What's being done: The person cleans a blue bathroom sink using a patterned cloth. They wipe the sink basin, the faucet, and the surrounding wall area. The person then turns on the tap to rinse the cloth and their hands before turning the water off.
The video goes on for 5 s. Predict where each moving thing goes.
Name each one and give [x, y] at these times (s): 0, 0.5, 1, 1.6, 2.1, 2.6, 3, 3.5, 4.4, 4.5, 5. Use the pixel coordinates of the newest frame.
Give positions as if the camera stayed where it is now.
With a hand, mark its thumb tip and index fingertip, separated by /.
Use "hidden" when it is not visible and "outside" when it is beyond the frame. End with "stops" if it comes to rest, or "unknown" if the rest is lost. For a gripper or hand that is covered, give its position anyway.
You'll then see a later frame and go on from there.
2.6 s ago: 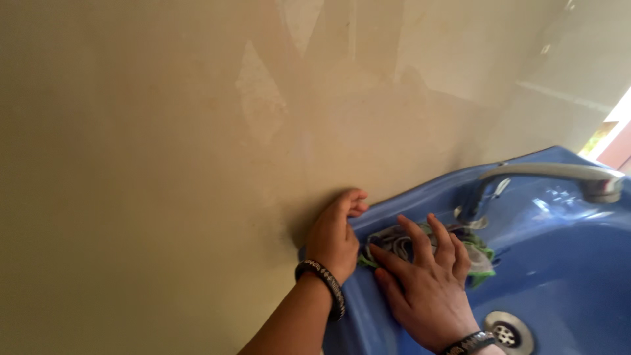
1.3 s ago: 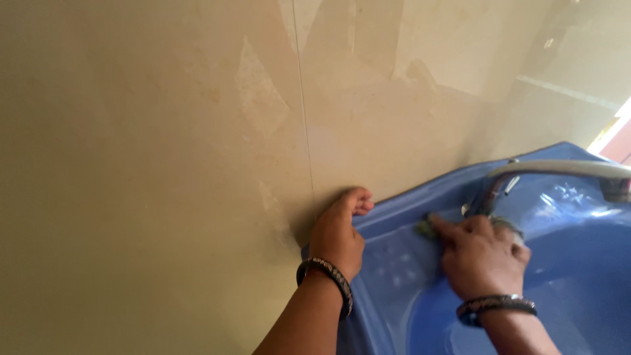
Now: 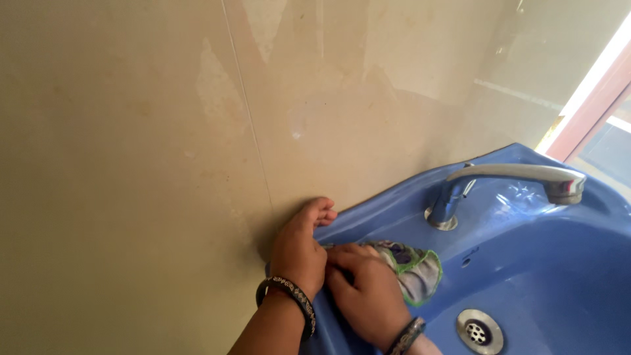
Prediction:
patterned cloth with green trim: [406, 268] [449, 229] [532, 217] [532, 193] [467, 233] [456, 255] [505, 208] [484, 236] [510, 305] [497, 306] outside
left hand: [308, 238]/[328, 200] [369, 234]/[387, 208] [417, 219]/[418, 190] [428, 228]/[418, 199] [432, 232]/[424, 204] [433, 233]/[427, 209] [434, 235]/[424, 208] [431, 236]/[425, 200] [431, 229]/[427, 207] [431, 229]/[426, 207] [430, 225]/[428, 201]
right hand: [330, 272]/[324, 261] [428, 239]/[424, 224] [478, 219]/[475, 206] [493, 220]/[490, 183] [482, 224]/[474, 210] [461, 223]/[458, 216] [506, 167]/[471, 179] [447, 198]/[448, 208] [491, 318]/[510, 296] [477, 317]/[488, 295] outside

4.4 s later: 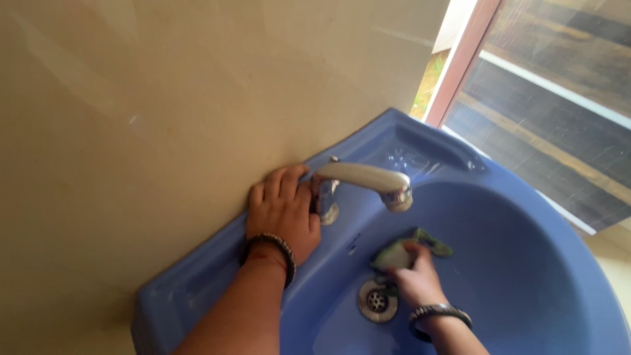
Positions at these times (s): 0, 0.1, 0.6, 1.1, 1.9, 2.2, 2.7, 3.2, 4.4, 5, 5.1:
patterned cloth with green trim: [404, 252] [393, 257] outside [391, 253] [393, 259] [394, 259] [394, 249] [398, 251] [403, 254] [342, 298] [379, 247]
right hand: [390, 269]/[404, 244] [378, 272]/[386, 249] outside [395, 229]/[410, 207] [333, 301]/[362, 260] [333, 301]/[362, 258] [381, 281]/[375, 259] [381, 277]/[370, 264] [366, 278]/[356, 282] [371, 281]/[341, 277] [403, 231]/[387, 217]

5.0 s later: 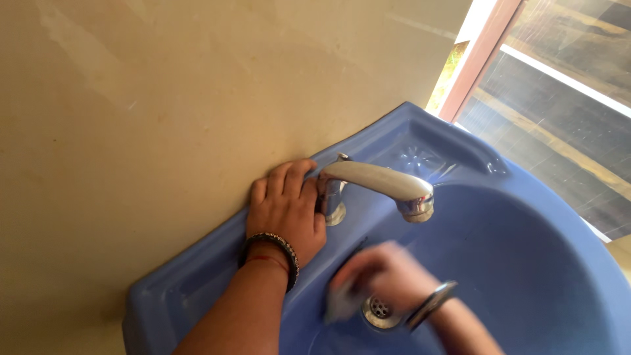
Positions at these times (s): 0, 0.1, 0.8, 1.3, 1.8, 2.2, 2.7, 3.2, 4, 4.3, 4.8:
patterned cloth with green trim: [345, 301] [386, 249] [386, 251] [386, 253] [362, 255] [338, 341] [371, 308] [446, 209] outside outside [483, 261]
left hand: [319, 213]/[315, 188] [318, 212]/[314, 186] [317, 210]/[311, 184] [322, 207]/[318, 183] [323, 201]/[320, 174] [320, 200]/[318, 175] [323, 200]/[320, 178] [325, 197]/[321, 173] [338, 195]/[330, 172] [339, 196]/[329, 170] [337, 205]/[327, 178]
right hand: [377, 284]/[345, 279] [412, 233]/[395, 218] [322, 346]/[312, 345] [416, 211]/[406, 203] [365, 244]/[362, 231] outside [358, 308]/[341, 303] [437, 249]/[434, 219] outside/[327, 354] outside [507, 231]/[481, 200]

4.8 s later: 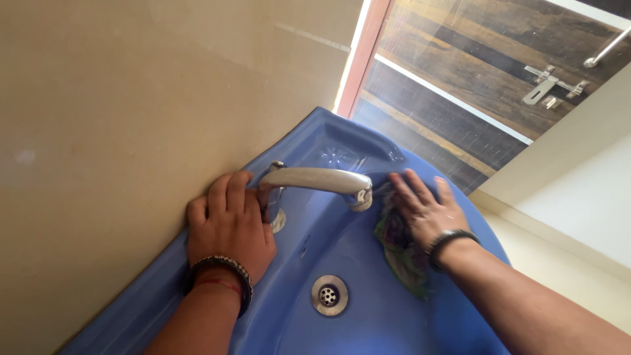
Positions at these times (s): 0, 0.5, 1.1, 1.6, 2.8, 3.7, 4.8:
patterned cloth with green trim: [402, 247] [370, 276] [319, 262] [352, 232] [308, 235] [311, 238] [329, 264]
chrome tap lever: [277, 166] [277, 166] [277, 166] [277, 166] [277, 144] [282, 160] hidden
left hand: [265, 222]/[251, 196] [264, 220]/[246, 194] [265, 220]/[247, 196] [264, 218]/[247, 195] [271, 210]/[258, 176] [270, 214]/[257, 182] [269, 209]/[255, 170]
right hand: [416, 217]/[393, 193] [381, 299]/[386, 283] [319, 266]/[323, 274] [328, 259]/[330, 249] [297, 149]/[283, 151] [293, 174]/[287, 157] [324, 221]/[328, 212]

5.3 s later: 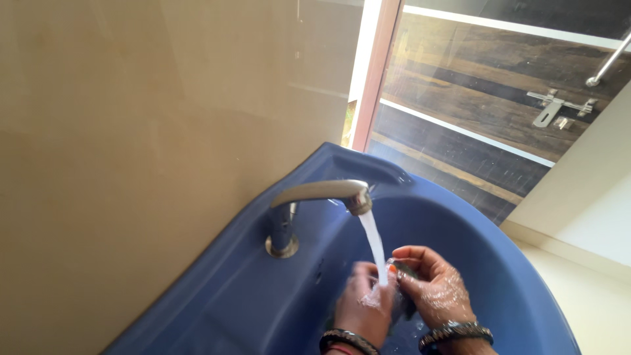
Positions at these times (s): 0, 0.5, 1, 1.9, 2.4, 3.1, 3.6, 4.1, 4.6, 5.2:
patterned cloth with green trim: [400, 286] [412, 279] [413, 272] [414, 279] [396, 344] outside [406, 272] [373, 251] [417, 252] [408, 244]
left hand: [390, 275]/[373, 261] [404, 278]/[395, 279] [403, 272]/[396, 268] [435, 252]/[419, 252] [402, 313]/[390, 294] [432, 302]/[411, 298] [396, 217]/[420, 239] [376, 230]/[394, 235] [431, 255]/[434, 241] [402, 227]/[414, 256]
right hand: [391, 270]/[393, 255] [410, 239]/[411, 264] [387, 286]/[380, 255] [412, 258]/[413, 284] [437, 299]/[416, 276] [361, 301]/[375, 299] [418, 234]/[394, 249] [396, 242]/[371, 239] [454, 215]/[434, 218] [422, 224]/[388, 235]

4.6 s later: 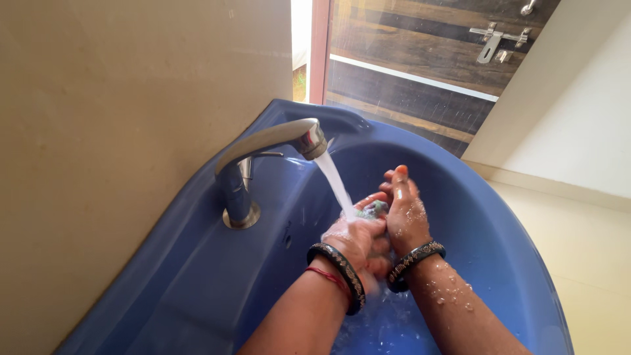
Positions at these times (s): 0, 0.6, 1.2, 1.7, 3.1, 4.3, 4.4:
patterned cloth with green trim: [372, 211] [362, 205] [350, 259] [350, 239] [355, 235] [349, 244] [364, 262]
left hand: [385, 212]/[386, 197] [352, 189]/[369, 216] [335, 191]/[344, 185] [345, 181]/[356, 208] [372, 209]/[369, 210] [344, 210]/[358, 222] [364, 233]/[373, 238]
right hand: [404, 167]/[386, 174] [373, 181]/[341, 200] [334, 224]/[315, 227] [361, 190]/[338, 219] [358, 209]/[349, 214] [357, 194]/[350, 193] [353, 163]/[345, 162]

